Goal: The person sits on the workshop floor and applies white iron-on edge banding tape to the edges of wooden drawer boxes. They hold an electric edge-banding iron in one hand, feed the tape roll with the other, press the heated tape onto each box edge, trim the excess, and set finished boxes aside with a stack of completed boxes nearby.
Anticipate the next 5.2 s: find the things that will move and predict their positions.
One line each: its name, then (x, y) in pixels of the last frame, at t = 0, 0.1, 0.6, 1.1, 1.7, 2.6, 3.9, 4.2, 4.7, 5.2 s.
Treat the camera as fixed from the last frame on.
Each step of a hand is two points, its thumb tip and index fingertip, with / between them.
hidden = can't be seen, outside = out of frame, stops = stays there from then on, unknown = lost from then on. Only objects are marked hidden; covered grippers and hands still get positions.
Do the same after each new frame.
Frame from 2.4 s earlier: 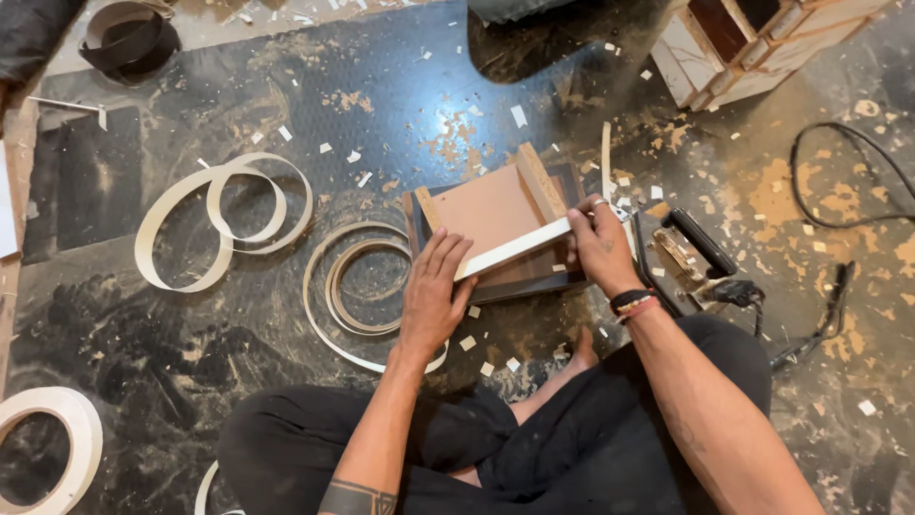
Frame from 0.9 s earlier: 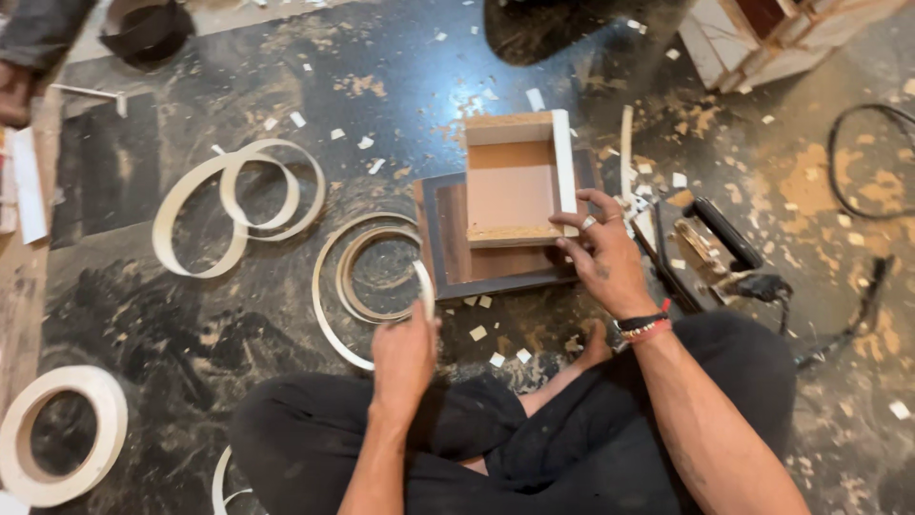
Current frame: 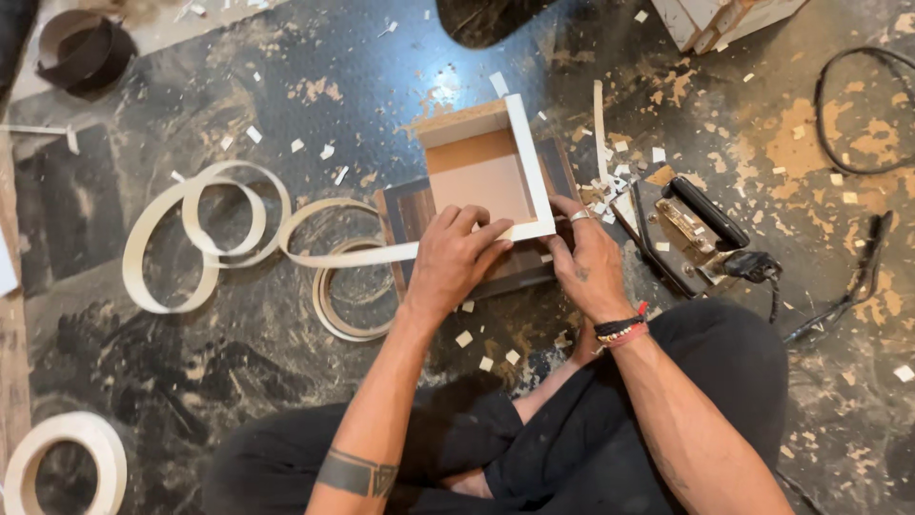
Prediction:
small three-sided wooden drawer box: (483, 175) (482, 167) (480, 162) (480, 167) (479, 164) (475, 165) (485, 144) (479, 148) (473, 148) (480, 165)
corded electric iron with black handle: (689, 233) (689, 233) (689, 233) (688, 238) (668, 217) (541, 218) (493, 230) (491, 232) (489, 232) (545, 221)
left hand: (507, 245)/(507, 222) (507, 241)/(507, 218) (516, 235)/(514, 213) (514, 233)/(512, 210) (516, 227)/(516, 206) (481, 241)/(475, 224) (470, 223)/(465, 229) (460, 216)/(456, 204) (444, 256)/(443, 240) (465, 247)/(451, 214)
right hand: (549, 234)/(554, 197) (550, 229)/(555, 192) (550, 228)/(558, 194) (674, 187)/(696, 182) (671, 160)/(678, 161) (525, 150)/(558, 141) (476, 157)/(510, 147) (475, 159)/(510, 150) (467, 162)/(504, 155) (529, 146)/(568, 143)

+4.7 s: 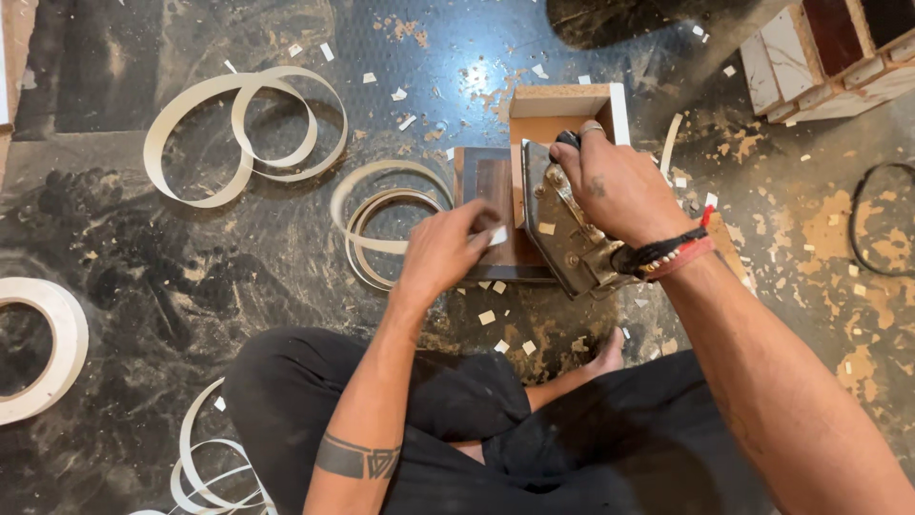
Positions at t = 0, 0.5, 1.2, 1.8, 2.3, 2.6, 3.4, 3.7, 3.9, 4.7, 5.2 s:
small three-sided wooden drawer box: (565, 136) (562, 155) (563, 134) (559, 151) (559, 157) (553, 159) (557, 146) (561, 153) (561, 170) (563, 167) (507, 152)
corded electric iron with black handle: (575, 217) (623, 224) (572, 221) (649, 223) (914, 223) (876, 275) (739, 277) stops
left hand: (494, 232)/(495, 216) (517, 229)/(513, 194) (462, 208)/(457, 170) (531, 229)/(527, 194) (520, 226)/(523, 203) (505, 224)/(514, 204) (516, 237)/(513, 216) (517, 245)/(509, 232) (524, 245)/(525, 228) (527, 244)/(524, 226) (515, 225)/(495, 219)
right hand: (557, 148)/(588, 153) (616, 152)/(647, 161) (556, 156)/(576, 158) (647, 147)/(666, 155) (899, 187)/outside (875, 236)/(906, 228) (512, 157)/(523, 142) (487, 183)/(494, 158) (581, 184)/(583, 145) (577, 205)/(594, 149) (638, 225)/(663, 206)

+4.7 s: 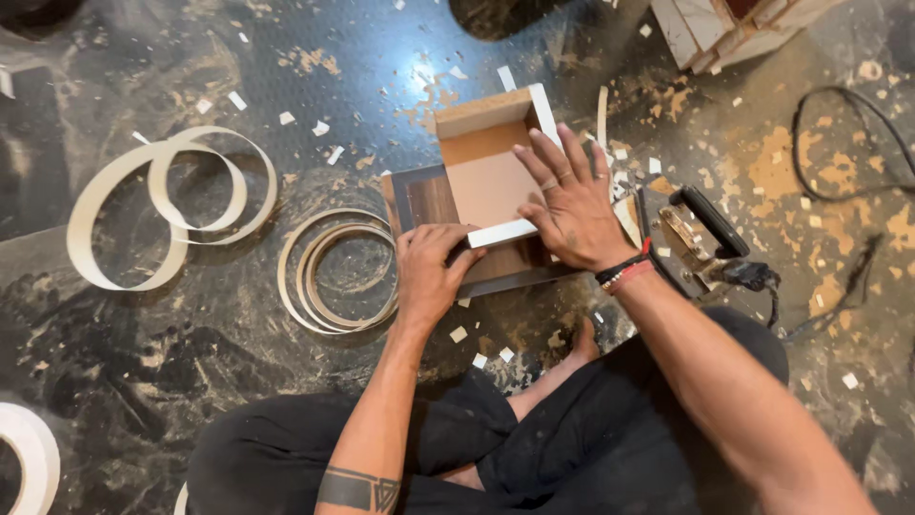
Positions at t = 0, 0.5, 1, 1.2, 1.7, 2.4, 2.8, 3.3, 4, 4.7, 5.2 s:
small three-sided wooden drawer box: (500, 166) (440, 164) (501, 212) (490, 204) (506, 188) (498, 189) (498, 187) (498, 187) (501, 186) (500, 172) (507, 175)
left hand: (482, 252)/(475, 234) (465, 237)/(444, 234) (447, 280)/(465, 246) (486, 282)/(486, 250) (388, 287)/(381, 277) (493, 282)/(491, 259) (490, 268)/(489, 244) (496, 269)/(492, 249) (500, 263)/(496, 246) (496, 252)/(504, 229) (490, 250)/(509, 225)
right hand: (522, 202)/(525, 143) (587, 208)/(607, 183) (587, 202)/(594, 186) (574, 207)/(581, 188) (553, 216)/(556, 200) (516, 277)/(510, 254) (557, 252)/(556, 223) (563, 253)/(554, 229) (560, 245)/(553, 228) (682, 184)/(707, 166) (699, 185)/(720, 181)

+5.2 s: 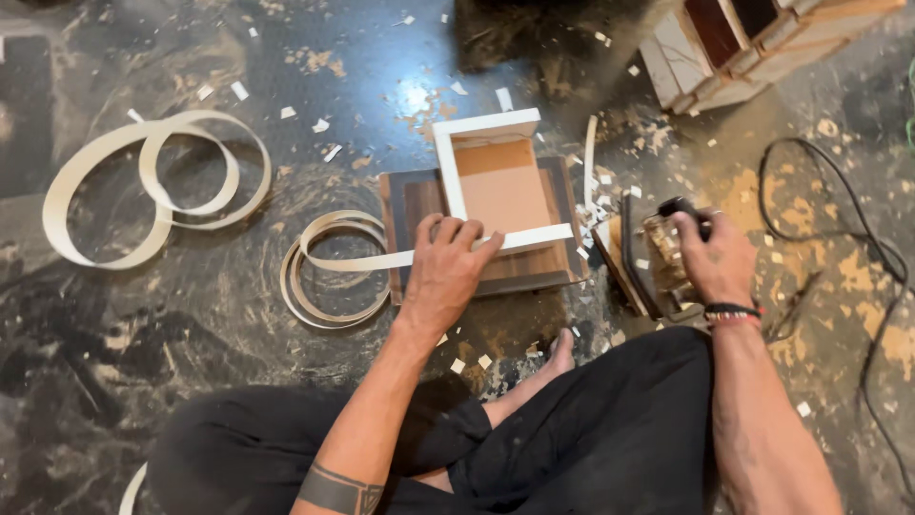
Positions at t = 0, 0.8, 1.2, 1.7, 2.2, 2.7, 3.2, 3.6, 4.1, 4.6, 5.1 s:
small three-sided wooden drawer box: (499, 186) (496, 180) (484, 164) (488, 161) (476, 161) (482, 171) (482, 171) (482, 171) (482, 171) (482, 171) (498, 181)
corded electric iron with black handle: (666, 257) (585, 232) (529, 246) (529, 241) (529, 243) (522, 245) (517, 245) (525, 248) (596, 233) (527, 249) (661, 239)
left hand: (476, 256)/(497, 234) (488, 252)/(510, 229) (463, 243)/(462, 234) (470, 241)/(466, 242) (463, 233)/(462, 226) (450, 257)/(460, 238) (425, 252)/(423, 233) (417, 250)/(419, 233) (428, 250)/(432, 237) (435, 256)/(445, 235) (509, 253)/(509, 224)
right hand: (676, 214)/(695, 214) (584, 182)/(608, 161) (514, 197)/(543, 179) (512, 193)/(537, 165) (507, 195)/(532, 156) (502, 196)/(530, 180) (497, 199)/(524, 184) (507, 200)/(534, 177) (590, 176)/(620, 166) (509, 201)/(539, 186) (661, 200)/(682, 192)

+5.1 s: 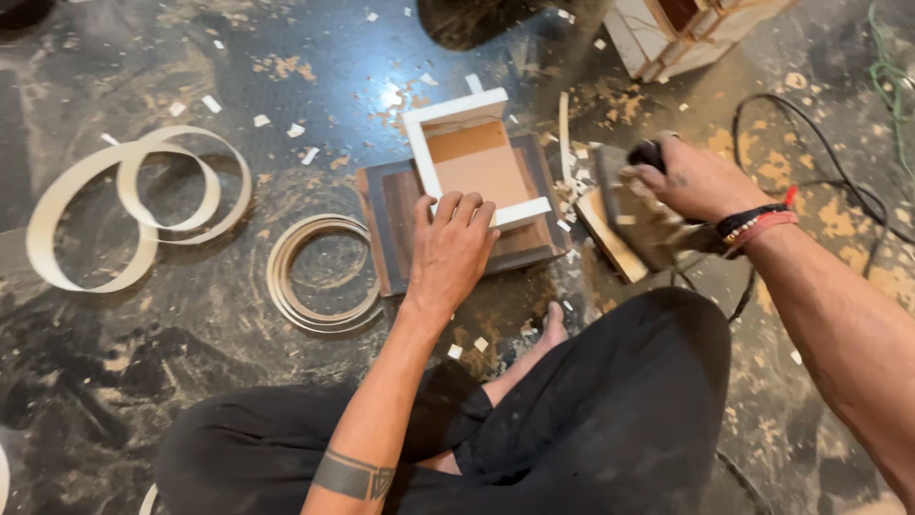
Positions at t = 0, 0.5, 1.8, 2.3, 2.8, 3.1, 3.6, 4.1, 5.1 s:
corded electric iron with black handle: (643, 207) (664, 243) (603, 224) (624, 216) stops
left hand: (493, 236)/(490, 207) (489, 231)/(491, 214) (478, 234)/(476, 215) (474, 237)/(471, 197) (445, 219)/(425, 186) (476, 214)/(456, 177) (493, 266)/(477, 205) (465, 265)/(449, 217) (467, 261)/(460, 211)
right hand: (638, 168)/(658, 158) (663, 204)/(681, 194) (668, 262)/(697, 262) (610, 175)/(623, 164) (445, 187)/(467, 188) (517, 148)/(514, 165) (516, 149)/(515, 151) (427, 200)/(437, 154) (554, 213)/(550, 213)

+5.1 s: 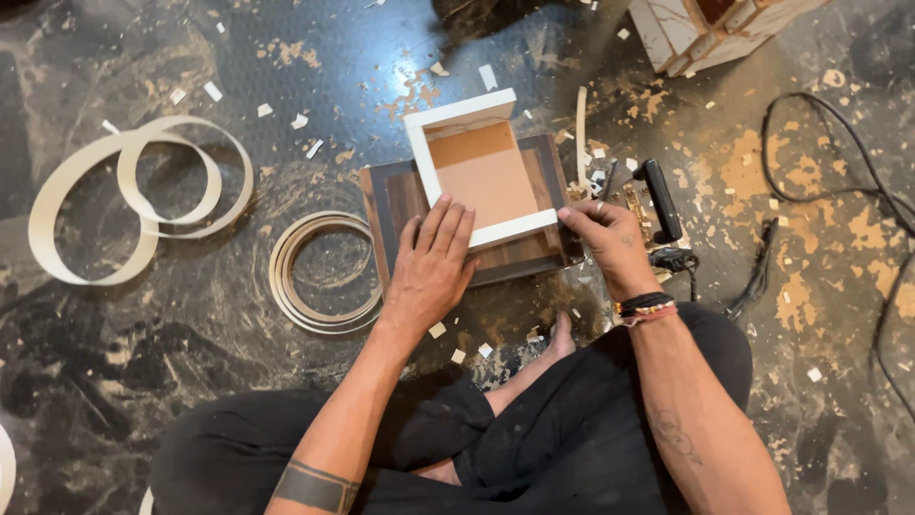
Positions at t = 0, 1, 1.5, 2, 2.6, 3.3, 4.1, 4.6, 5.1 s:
small three-sided wooden drawer box: (476, 172) (478, 171) (477, 172) (416, 145) outside stops
stack of marble-patterned drawer boxes: hidden hidden hidden hidden hidden outside outside outside (877, 59)
left hand: (474, 263)/(467, 212) (469, 259)/(469, 212) (464, 258)/(469, 214) (426, 225)/(407, 203) (375, 227)/(362, 215) (409, 252)/(402, 230) (400, 259)/(399, 234) (398, 259)/(397, 235) (392, 254)/(392, 233)
right hand: (566, 215)/(562, 215) (558, 211)/(564, 218) (563, 221)/(559, 213) (572, 216)/(567, 219) (561, 213)/(561, 221) outside outside outside outside/(903, 76)

